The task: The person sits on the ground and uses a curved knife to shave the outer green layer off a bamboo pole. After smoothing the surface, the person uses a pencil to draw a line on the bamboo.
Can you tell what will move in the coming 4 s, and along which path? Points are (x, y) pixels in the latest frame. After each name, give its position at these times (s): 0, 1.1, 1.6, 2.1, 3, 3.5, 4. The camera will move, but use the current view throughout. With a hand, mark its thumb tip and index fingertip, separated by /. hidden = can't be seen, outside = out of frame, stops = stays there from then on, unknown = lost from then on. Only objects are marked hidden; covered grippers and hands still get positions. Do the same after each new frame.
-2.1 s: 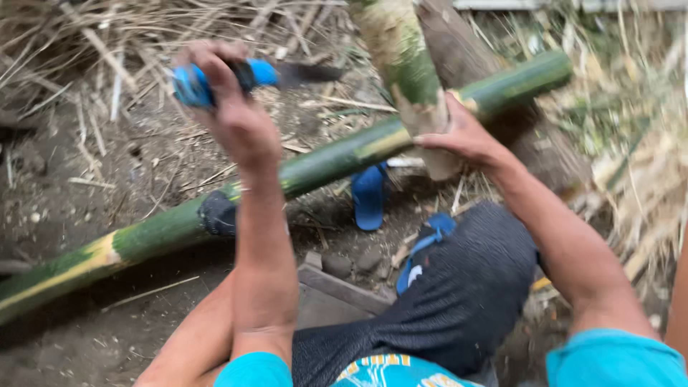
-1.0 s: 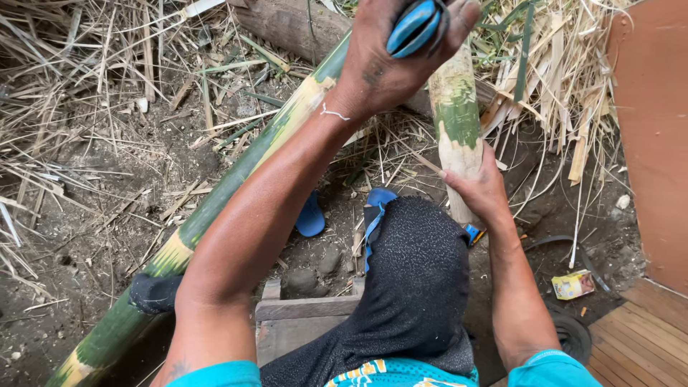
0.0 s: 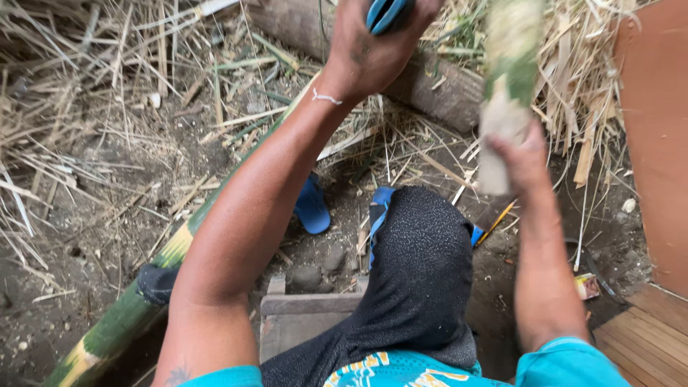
blue-handled knife: (387, 15) (325, 67) (225, 117) (189, 137) (216, 49) (215, 76) (168, 111)
short wooden club with green bark: (510, 75) outside outside (302, 87) (296, 143) outside (293, 58)
left hand: outside (380, 38)/(372, 47) (194, 72)/(216, 82) (129, 63)/(149, 67) (228, 40)/(224, 48) (164, 36)/(191, 57) (104, 46)/(122, 58)
right hand: (492, 135)/(519, 109) (471, 48)/outside outside (345, 140)/(340, 112) (303, 177)/(299, 145) outside (336, 122)/(335, 85)

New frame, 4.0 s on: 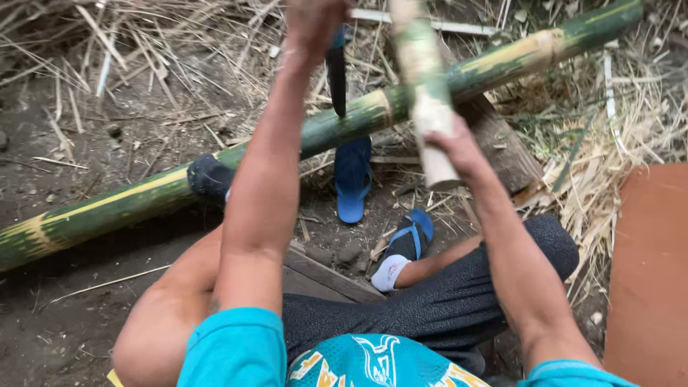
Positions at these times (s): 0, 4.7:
short wooden club with green bark: (424, 77) (490, 92)
right hand: (429, 136)/(436, 113) (494, 141)/(492, 119)

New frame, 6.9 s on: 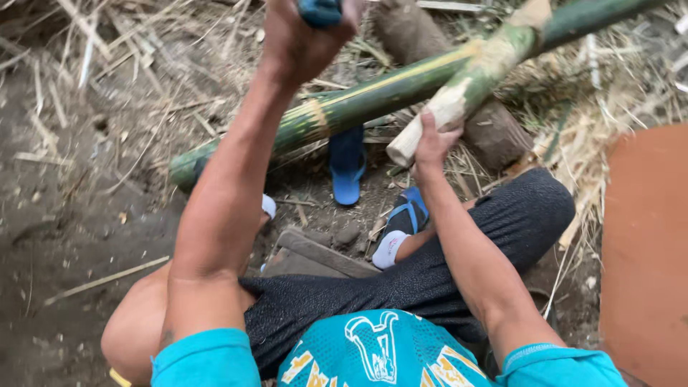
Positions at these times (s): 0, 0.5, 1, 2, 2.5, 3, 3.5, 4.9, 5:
blue-handled knife: (319, 13) (510, 107) (475, 120) (461, 127) (457, 112) (460, 104) (469, 116) outside outside
short wooden club with green bark: (473, 81) (511, 113) (469, 113) stops
long green bamboo pole: (414, 84) (414, 84) (424, 83) (281, 140) (254, 81) (275, 114) (274, 141) (330, 106) (330, 106)
left hand: (369, 20)/(360, 26) (504, 192)/(521, 188) (421, 106)/(441, 54) (137, 230)/(128, 177) (347, 65)/(326, 19) (390, 86)/(385, 40) (363, 127)/(366, 82) outside outside
right hand: (425, 115)/(450, 118) (473, 133)/(455, 138) (462, 118)/(452, 120) (445, 133)/(443, 140) (438, 130)/(438, 124) (447, 114)/(444, 118) (453, 120)/(449, 122) (459, 125)/(466, 141) (424, 137)/(440, 150)

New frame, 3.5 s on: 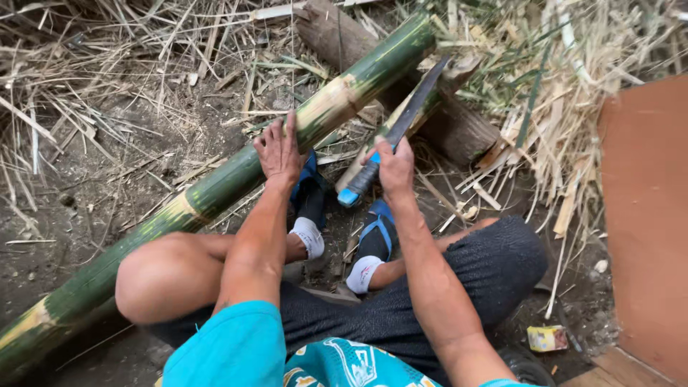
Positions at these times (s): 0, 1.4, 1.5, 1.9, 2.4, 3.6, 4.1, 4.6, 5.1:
blue-handled knife: (396, 131) (331, 3) (327, 16) (437, 51) (454, 69) (428, 46) (373, 32) (319, 17) (284, 33)
short wooden club with green bark: (414, 116) (414, 116) (411, 123) (436, 123) (455, 111) (498, 80) (415, 70) (531, 48) (360, 84)
long green bamboo pole: (215, 193) (235, 162) stops
left hand: (307, 155)/(292, 113) (366, 1)/outside outside (486, 121)/(472, 110) (502, 137)/(492, 128) (476, 31)/(463, 48) unknown
right hand: (378, 140)/(378, 141) (403, 134)/(421, 144) (375, 150)/(400, 156) (429, 152)/(439, 134) (440, 154)/(462, 126) (479, 122)/(509, 87) (408, 111)/(427, 59) (484, 21)/outside (362, 132)/(378, 83)

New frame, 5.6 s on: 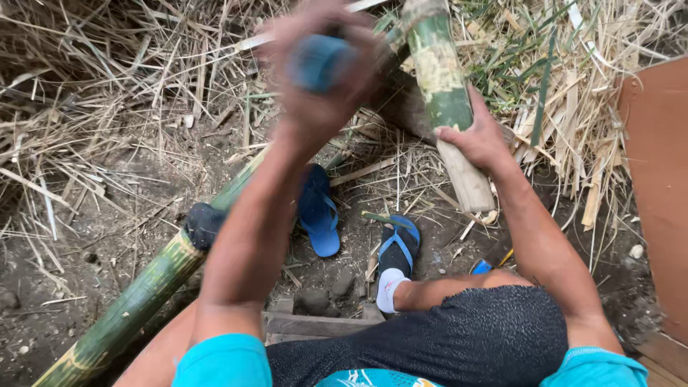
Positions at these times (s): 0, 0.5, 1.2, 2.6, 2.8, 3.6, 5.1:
blue-handled knife: (320, 65) (471, 88) (446, 77) (359, 8) (223, 67) (477, 72) hidden
short wooden club with green bark: (443, 91) (452, 114) (470, 97) (350, 124) (415, 101) (440, 103) (377, 54)
left hand: (350, 59)/(337, 50) (532, 149)/(542, 126) (515, 134)/(510, 116) (377, 1)/(364, 11) outside (574, 117)/(564, 98) unknown
right hand: (437, 137)/(469, 86) (456, 159)/(467, 131) (472, 133)/(484, 106) (362, 163)/(368, 105) (414, 153)/(440, 97) (434, 148)/(446, 129) (414, 120)/(426, 79)

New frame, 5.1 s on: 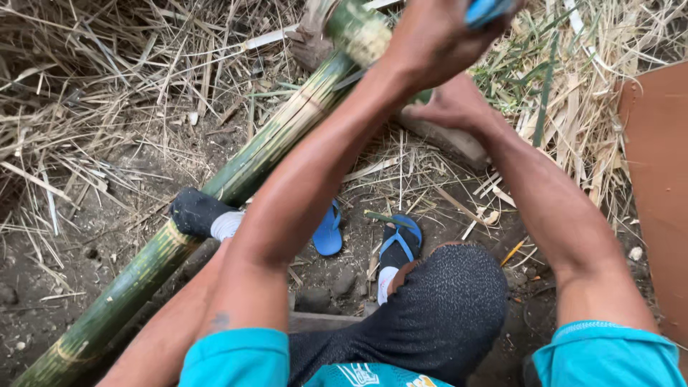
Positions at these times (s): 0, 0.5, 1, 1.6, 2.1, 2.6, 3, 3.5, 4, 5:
blue-handled knife: hidden (270, 106) (205, 63) (299, 33) (468, 91) (465, 93) (442, 77) outside (288, 94) (447, 81)
short wooden club with green bark: (371, 45) (333, 81) (485, 34) (390, 105) (439, 118) (438, 114) (460, 126) (375, 60) (519, 42) (411, 114)
right hand: (405, 113)/(419, 73) (351, 131)/(358, 73) (463, 59)/(492, 16) (396, 161)/(417, 102) (437, 172)/(454, 147) (433, 171)/(450, 148) (452, 159)/(480, 122) (416, 103)/(424, 66) (488, 37)/(512, 6) (406, 150)/(419, 131)

